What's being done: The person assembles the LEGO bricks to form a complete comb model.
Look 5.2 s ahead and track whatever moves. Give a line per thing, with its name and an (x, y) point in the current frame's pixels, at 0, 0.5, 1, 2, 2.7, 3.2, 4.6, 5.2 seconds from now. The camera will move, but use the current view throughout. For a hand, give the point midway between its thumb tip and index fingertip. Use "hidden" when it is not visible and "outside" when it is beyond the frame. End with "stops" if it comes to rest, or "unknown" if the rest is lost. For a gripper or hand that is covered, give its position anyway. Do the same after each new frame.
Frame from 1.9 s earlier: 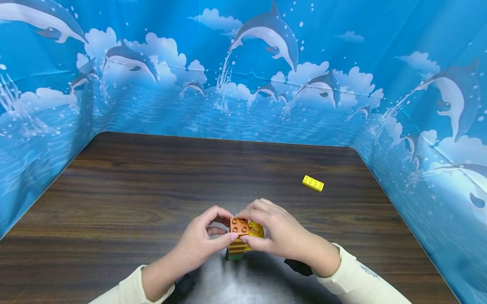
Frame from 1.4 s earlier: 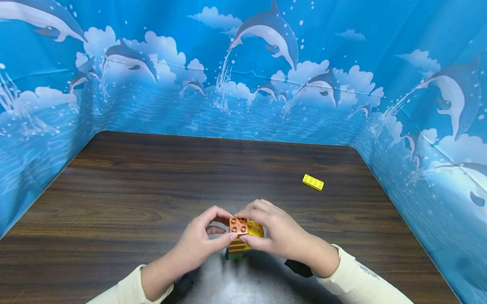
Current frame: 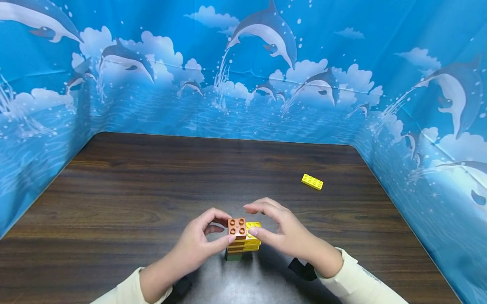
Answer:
yellow flat LEGO plate: (312, 182) (312, 182) (312, 182) (310, 180) (311, 181) (305, 173) (266, 193) (257, 216)
right hand: (242, 219) (271, 181) (289, 167) (305, 176) (307, 181) (300, 173) (260, 194) (249, 215)

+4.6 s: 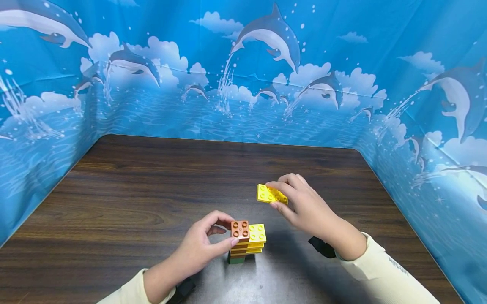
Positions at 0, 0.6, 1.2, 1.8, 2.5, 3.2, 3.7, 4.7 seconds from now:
yellow flat LEGO plate: (272, 195) (261, 215) (252, 223) (249, 226) stops
right hand: (264, 197) (252, 217) (243, 226) (239, 228) (240, 230) (241, 229) stops

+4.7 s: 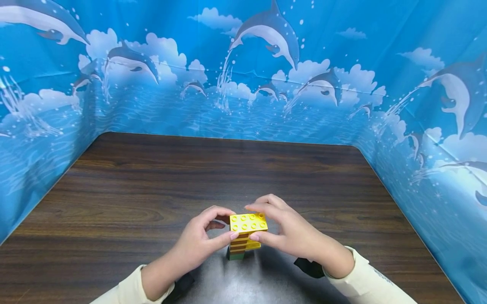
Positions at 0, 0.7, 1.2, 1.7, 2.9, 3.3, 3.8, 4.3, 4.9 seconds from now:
yellow flat LEGO plate: (248, 223) (248, 223) (248, 223) (249, 223) (246, 196) (246, 189) (248, 186) stops
orange square LEGO brick: (241, 235) (241, 235) (241, 235) (238, 236) (238, 207) (238, 199) (241, 194) (242, 191) (242, 189)
green, orange and yellow LEGO comb model: (243, 242) (243, 242) (243, 242) (242, 242) (242, 226) (242, 220) (245, 218) (245, 214) (245, 213)
left hand: (232, 224) (226, 232) (226, 239) (229, 240) (226, 223) (226, 217) (228, 215) (229, 212) (229, 210)
right hand: (242, 225) (250, 234) (249, 238) (248, 240) (248, 224) (250, 219) (253, 217) (253, 214) (253, 212)

